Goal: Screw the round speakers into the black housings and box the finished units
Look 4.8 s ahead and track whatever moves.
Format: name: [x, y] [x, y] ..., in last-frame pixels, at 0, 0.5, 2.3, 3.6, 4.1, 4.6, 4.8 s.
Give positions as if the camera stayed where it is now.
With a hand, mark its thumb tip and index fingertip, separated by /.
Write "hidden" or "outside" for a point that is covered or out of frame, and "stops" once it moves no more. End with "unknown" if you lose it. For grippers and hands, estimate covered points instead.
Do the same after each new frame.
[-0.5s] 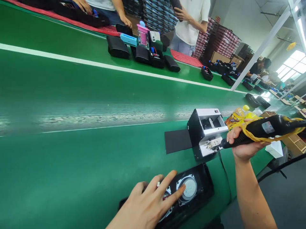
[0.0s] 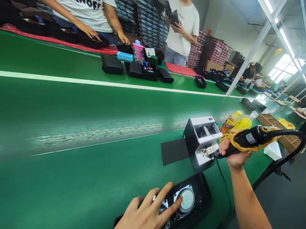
black electric screwdriver with yellow cord: [246, 140] [252, 177] hidden [244, 133] [242, 133] [269, 148] [268, 180]
black housing with two round speakers: hidden hidden [173, 222] hidden hidden [165, 218] [166, 222]
right hand: [260, 153]/[230, 135] [286, 179]/[256, 159] unknown

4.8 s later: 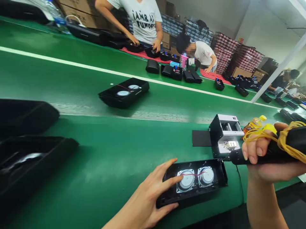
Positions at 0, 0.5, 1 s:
black electric screwdriver with yellow cord: [275, 148] [207, 170] [204, 169]
left hand: [169, 197]/[181, 178] [175, 207]/[184, 183] [176, 208]/[185, 183]
right hand: outside/[274, 131] [214, 182]/[189, 166] [212, 184]/[187, 165]

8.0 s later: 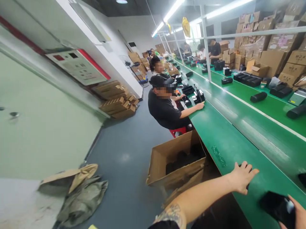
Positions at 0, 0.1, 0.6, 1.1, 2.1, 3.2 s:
black plastic housing shell: [244, 180] [248, 178] [258, 184] [246, 172] [162, 172] [162, 179]
black plastic housing shell: [272, 194] [270, 192] [265, 185] [253, 169] [166, 171] [166, 179]
left hand: [249, 191]/[258, 169] [250, 192]/[261, 172] [264, 195]/[267, 175] [250, 184]/[246, 160] [166, 172]/[161, 175] [166, 178]/[161, 180]

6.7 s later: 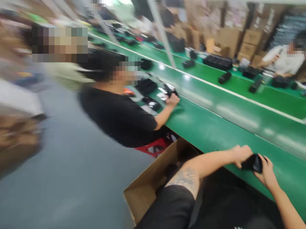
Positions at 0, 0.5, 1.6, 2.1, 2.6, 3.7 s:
black plastic housing shell: [248, 162] [246, 156] [244, 155] [190, 141] [168, 187] [171, 203]
black plastic housing shell: [257, 163] [253, 159] [249, 157] [192, 148] [172, 184] [176, 200]
left hand: [247, 165]/[250, 158] [246, 159]/[248, 149] [244, 163]/[251, 148] [187, 150]/[174, 144] [172, 184]/[164, 186] [177, 199]/[170, 204]
right hand: [255, 168]/[258, 154] [248, 168]/[255, 150] [242, 165]/[252, 146] [247, 167]/[248, 158] [231, 164]/[235, 153] [235, 171]/[236, 155]

